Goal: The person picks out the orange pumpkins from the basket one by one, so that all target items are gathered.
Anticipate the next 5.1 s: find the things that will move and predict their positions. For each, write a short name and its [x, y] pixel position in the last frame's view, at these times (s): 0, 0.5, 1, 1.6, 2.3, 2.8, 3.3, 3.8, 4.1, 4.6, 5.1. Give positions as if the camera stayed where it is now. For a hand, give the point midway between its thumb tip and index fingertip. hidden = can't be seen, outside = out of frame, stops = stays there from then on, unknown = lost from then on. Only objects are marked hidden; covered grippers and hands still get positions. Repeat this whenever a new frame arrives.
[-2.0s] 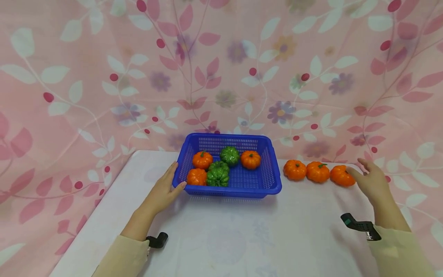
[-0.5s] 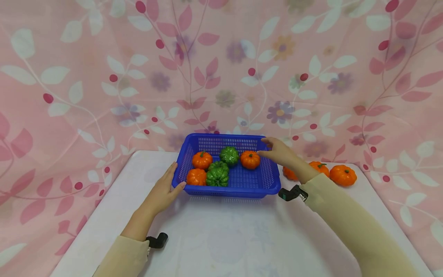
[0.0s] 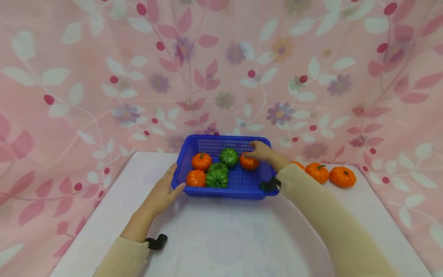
orange pumpkin: [249, 162] [249, 162] [247, 163] [247, 164] [247, 161] [256, 156] [285, 164] [300, 178] [303, 183] [301, 188] [298, 189]
right hand: [246, 149] [245, 153] [245, 159] [244, 161] [244, 158] [255, 153] [282, 161] [298, 173] [302, 179] [300, 186] [297, 187]

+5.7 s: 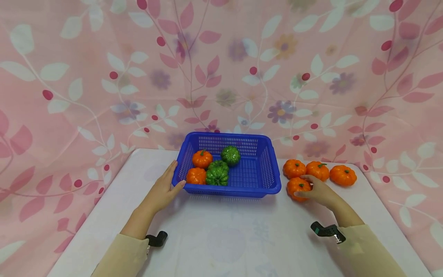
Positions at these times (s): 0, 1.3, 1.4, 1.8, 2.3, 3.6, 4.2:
green pumpkin: [217, 178] [217, 178] [217, 178] [217, 178] [217, 178] [218, 178] [231, 179]
right hand: [298, 186] [305, 174] [304, 169] [280, 158] [240, 158] [215, 170] [221, 166]

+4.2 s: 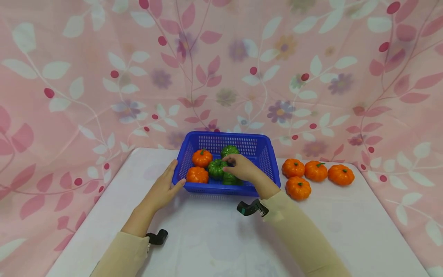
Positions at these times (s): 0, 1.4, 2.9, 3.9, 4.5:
orange pumpkin: [197, 176] [196, 176] [199, 166] [242, 166] [231, 181]
green pumpkin: [232, 177] [255, 181] stops
right hand: [221, 165] [190, 173] [194, 160] [251, 153] [246, 158]

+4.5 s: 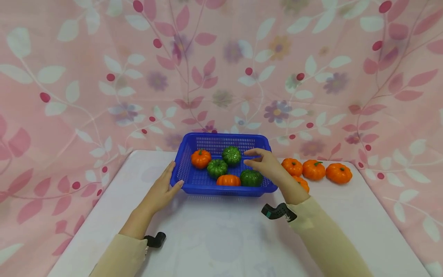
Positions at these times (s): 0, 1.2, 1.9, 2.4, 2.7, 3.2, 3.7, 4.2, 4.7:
orange pumpkin: [228, 182] [227, 181] [225, 181] [224, 181] [223, 180] [230, 174] [257, 168] [301, 174] [320, 178]
right hand: [243, 158] [222, 179] [222, 180] [223, 183] [223, 182] [227, 171] [256, 164] [301, 169] [321, 175]

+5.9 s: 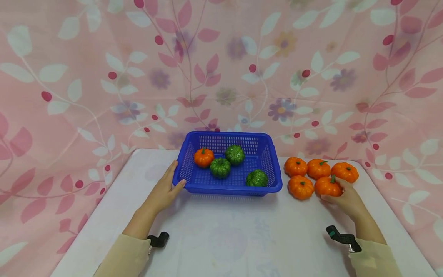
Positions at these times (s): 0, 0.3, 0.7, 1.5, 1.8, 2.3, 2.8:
right hand: [329, 187] [328, 189] [328, 190] [338, 175] [330, 166] [285, 141] [227, 134]

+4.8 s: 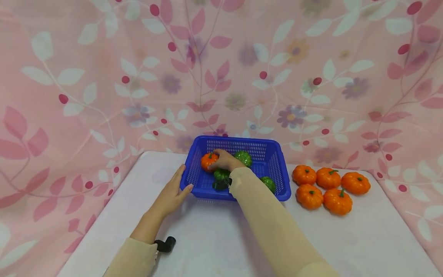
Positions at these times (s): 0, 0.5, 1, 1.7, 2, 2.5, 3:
orange pumpkin: [210, 162] [210, 162] [210, 163] [222, 153] [232, 153] [255, 157] [291, 168]
right hand: [209, 160] [208, 162] [208, 162] [220, 151] [231, 150] [256, 155] [294, 167]

